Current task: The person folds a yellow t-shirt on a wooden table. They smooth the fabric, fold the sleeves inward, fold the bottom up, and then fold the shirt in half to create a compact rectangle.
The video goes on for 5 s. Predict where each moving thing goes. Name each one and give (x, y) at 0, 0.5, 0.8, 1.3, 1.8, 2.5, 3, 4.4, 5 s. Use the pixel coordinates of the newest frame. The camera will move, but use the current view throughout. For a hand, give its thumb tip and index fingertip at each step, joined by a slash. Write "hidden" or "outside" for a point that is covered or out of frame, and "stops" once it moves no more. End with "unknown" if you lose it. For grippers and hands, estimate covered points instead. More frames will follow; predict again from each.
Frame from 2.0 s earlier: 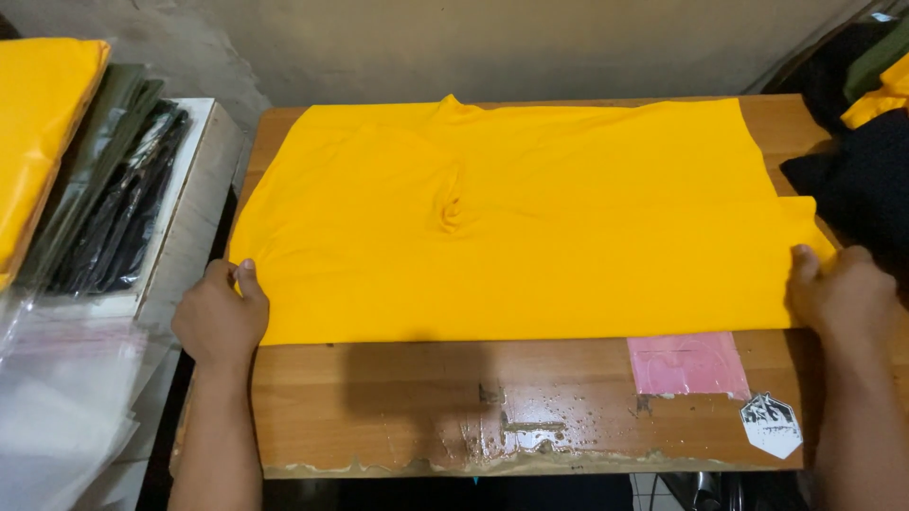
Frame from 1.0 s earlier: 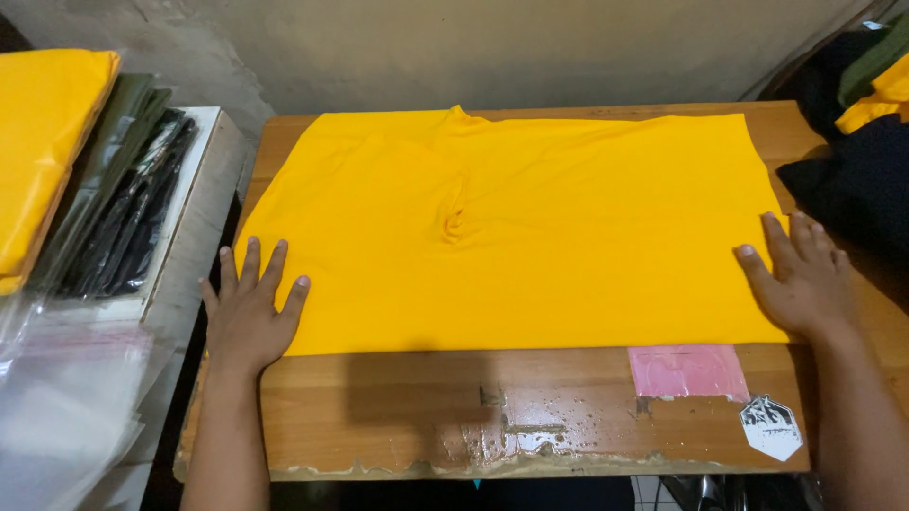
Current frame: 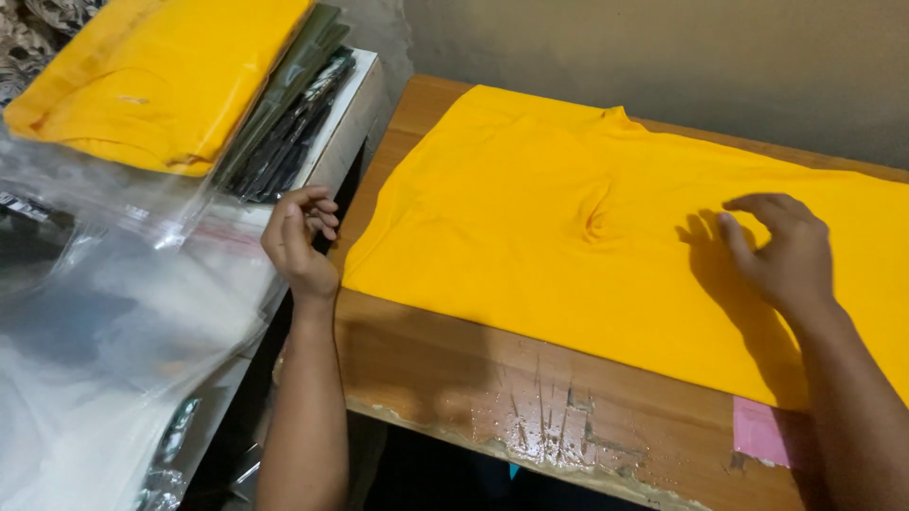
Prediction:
yellow t-shirt: (656, 248) (648, 256) (656, 254) (661, 257) (661, 256) (665, 259) (670, 258) (643, 312) (630, 288)
left hand: (300, 204)/(334, 193) (455, 259)/(459, 251) (454, 257)/(457, 246) (404, 200)/(425, 208) (428, 275)/(422, 194) (447, 220)/(434, 186) (470, 198)/(451, 170) (475, 254)/(455, 215) (480, 142)/(464, 129)
right hand: (725, 218)/(728, 204) (566, 167)/(592, 151) (563, 160)/(573, 152) (520, 316)/(518, 308) (561, 310)/(566, 305) (592, 283)/(596, 248) (601, 292)/(612, 238) (874, 335)/(889, 313) (875, 230)/(882, 216)

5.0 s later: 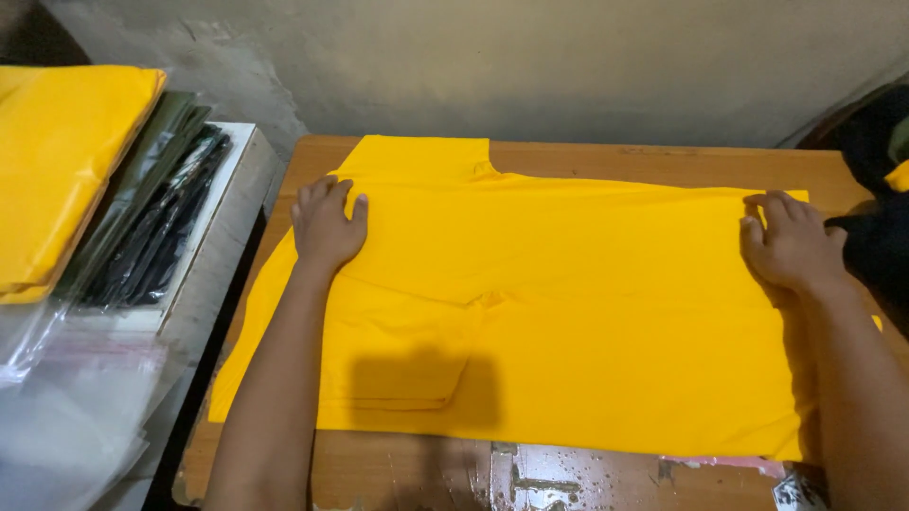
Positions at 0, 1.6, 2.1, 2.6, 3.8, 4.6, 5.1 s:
yellow t-shirt: (554, 305) (548, 295) (525, 342) (549, 353) stops
left hand: (364, 196)/(351, 184) (299, 182)/(297, 169) (253, 271)/(248, 257) (264, 350)/(264, 337) (291, 358)/(281, 333) (333, 271)/(322, 257) (257, 333)/(255, 307)
right hand: (745, 215)/(752, 199) (810, 193)/(793, 215) unknown

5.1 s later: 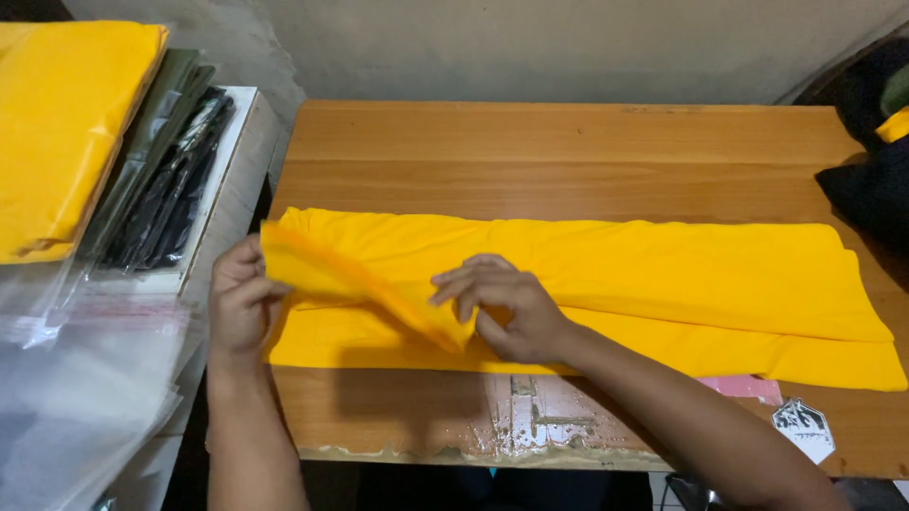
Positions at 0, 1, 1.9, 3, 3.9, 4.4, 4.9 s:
left hand: (283, 286)/(280, 260) (294, 227)/(309, 214) (297, 226)/(304, 214) (298, 224)/(302, 208) (284, 218)/(283, 205) (331, 221)/(319, 203) (328, 214)/(316, 186)
right hand: (475, 308)/(465, 325) (843, 240)/(828, 223) (862, 222)/(859, 267) (829, 258)/(815, 235) (861, 244)/(851, 226) (888, 216)/(860, 273) (839, 215)/(843, 220)

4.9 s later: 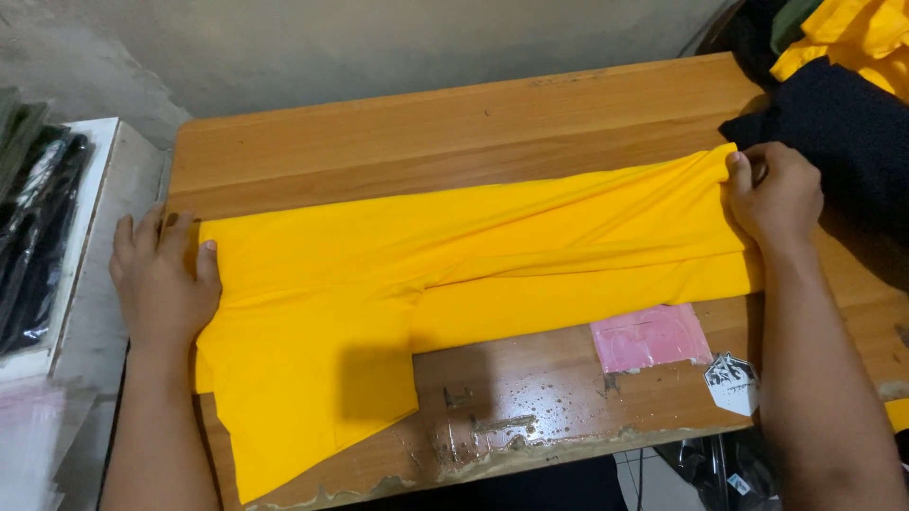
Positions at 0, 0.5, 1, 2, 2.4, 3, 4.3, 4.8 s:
left hand: (207, 245)/(189, 216) (437, 285)/(438, 264) (425, 290)/(438, 289) (430, 310)/(431, 283) (308, 238)/(289, 211) (169, 253)/(182, 225) (188, 256)/(203, 230) (180, 258)/(196, 257)
right hand: (738, 158)/(743, 162) (725, 210)/(737, 210) (744, 184)/(746, 182) (776, 204)/(774, 185) (645, 205)/(675, 165) (714, 171)/(727, 147) (369, 423)/(349, 427) (366, 481)/(348, 480)

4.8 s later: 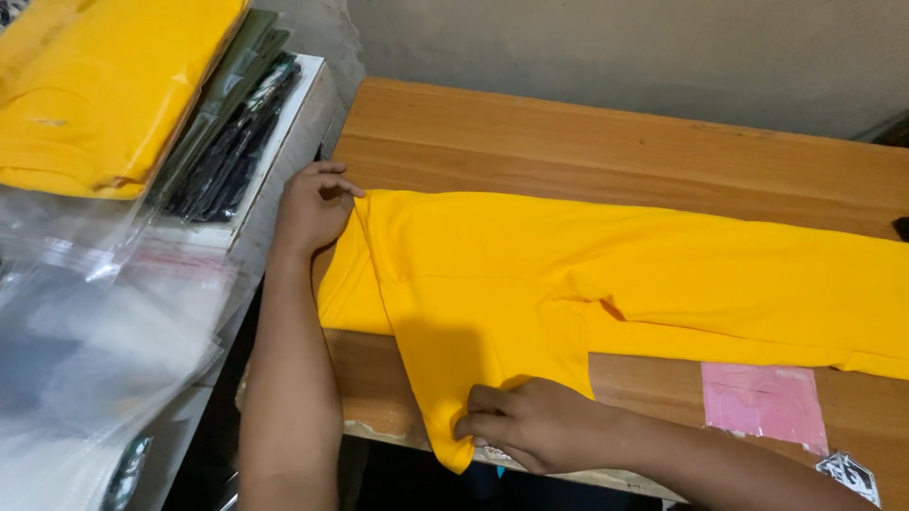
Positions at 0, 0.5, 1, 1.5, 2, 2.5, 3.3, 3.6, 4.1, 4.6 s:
left hand: (348, 193)/(361, 197) (387, 188)/(380, 185) (603, 326)/(574, 301) (578, 309)/(588, 304) (571, 312)/(575, 316) (571, 309)/(561, 314) (686, 263)/(712, 248) (717, 305)/(707, 238) (533, 240)/(526, 197) (355, 203)/(371, 183)
right hand: (480, 442)/(459, 435) (486, 393)/(483, 378) (606, 319)/(612, 282) (657, 293)/(647, 292) (697, 316)/(699, 301) (903, 303)/(899, 321) (817, 262)/(847, 237) (766, 275)/(823, 241) (823, 265)/(883, 243) (829, 265)/(881, 245)

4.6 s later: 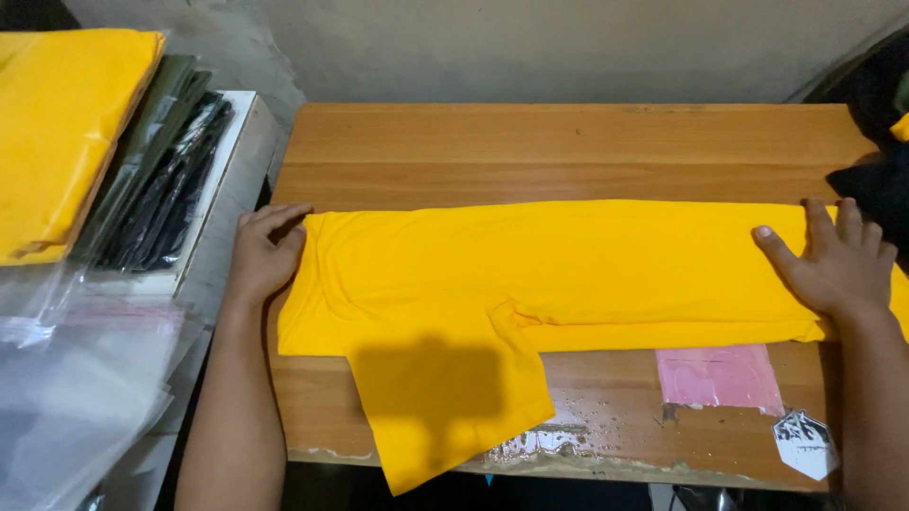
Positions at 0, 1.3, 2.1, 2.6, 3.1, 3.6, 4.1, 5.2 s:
yellow t-shirt: (575, 277) (565, 275) (564, 272) (559, 273) (561, 272) (545, 275) (554, 273) (569, 272)
left hand: (297, 229)/(311, 207) (295, 223)/(309, 219) (291, 228)/(304, 225) (312, 227)/(306, 230) (312, 226)/(303, 229) (406, 354)/(419, 337) (365, 255)/(392, 249) (361, 271)/(334, 220)
right hand: (761, 227)/(811, 201) (313, 346)/(322, 328) (337, 304)/(341, 312) (344, 471)/(334, 398) (426, 463)/(414, 452) (417, 290)/(404, 278) (481, 268)/(479, 258) (487, 254)/(491, 204)

